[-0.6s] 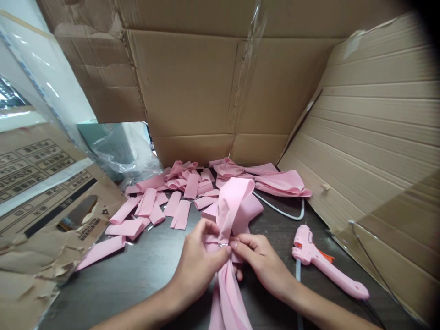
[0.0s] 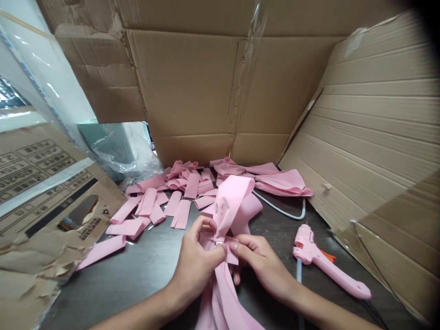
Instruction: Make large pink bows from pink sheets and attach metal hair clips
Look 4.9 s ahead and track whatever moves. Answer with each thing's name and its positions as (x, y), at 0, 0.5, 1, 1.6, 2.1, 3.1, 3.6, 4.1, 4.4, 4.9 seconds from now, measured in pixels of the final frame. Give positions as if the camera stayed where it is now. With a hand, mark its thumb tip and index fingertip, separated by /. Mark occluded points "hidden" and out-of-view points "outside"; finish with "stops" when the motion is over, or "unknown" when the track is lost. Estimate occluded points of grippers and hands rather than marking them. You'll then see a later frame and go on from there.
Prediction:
left hand: (223, 246)/(218, 233) (226, 248)/(219, 233) (227, 246)/(219, 233) (230, 243)/(232, 240) (238, 261)/(236, 230) (244, 274)/(243, 245) (234, 264)/(249, 240) (234, 253)/(220, 222) (246, 255)/(231, 237) (243, 247)/(230, 244)
right hand: (228, 242)/(230, 260) (229, 242)/(230, 258) (230, 239)/(231, 255) (231, 236)/(230, 250) (231, 236)/(238, 253) (225, 251)/(237, 257) (227, 250)/(226, 250) (230, 241)/(232, 244) (233, 234)/(233, 235) (236, 237)/(232, 235)

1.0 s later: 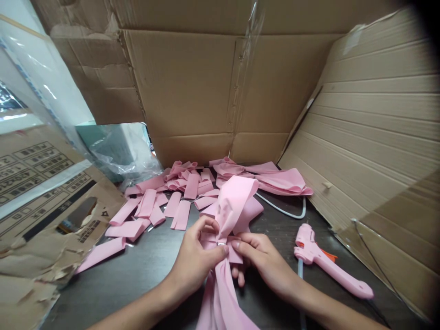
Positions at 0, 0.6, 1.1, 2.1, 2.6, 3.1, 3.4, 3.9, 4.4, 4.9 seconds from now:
left hand: (227, 248)/(219, 234) (230, 245)/(233, 242) (238, 263)/(237, 232) (245, 276)/(243, 247) (235, 266)/(250, 242) (235, 255)/(221, 224) (247, 257)/(232, 239) (244, 249)/(231, 246) (243, 248)/(243, 246) (231, 236)/(227, 229)
right hand: (231, 240)/(231, 257) (232, 238)/(230, 252) (231, 238)/(238, 255) (225, 253)/(238, 259) (227, 251)/(227, 252) (231, 243)/(232, 246) (233, 236)/(233, 237) (236, 239)/(233, 236) (240, 235)/(235, 237) (241, 229)/(235, 226)

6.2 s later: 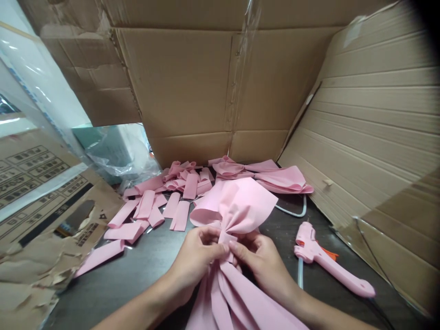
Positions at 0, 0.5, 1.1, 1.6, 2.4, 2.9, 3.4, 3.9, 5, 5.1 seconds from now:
left hand: (231, 252)/(236, 242) (236, 255)/(236, 241) (228, 243)/(237, 235) (231, 248)/(246, 251) (231, 250)/(234, 244) (233, 252)/(240, 242) (232, 240)/(230, 239) (234, 245)/(242, 241) (224, 238)/(227, 256) (222, 237)/(225, 255)
right hand: (226, 241)/(226, 240) (230, 246)/(229, 245) (232, 241)/(236, 243) (232, 245)/(239, 247) (230, 246)/(237, 247) (230, 250)/(236, 252) (232, 237)/(237, 243) (230, 238)/(232, 244) (227, 244)/(234, 253) (228, 245)/(234, 251)

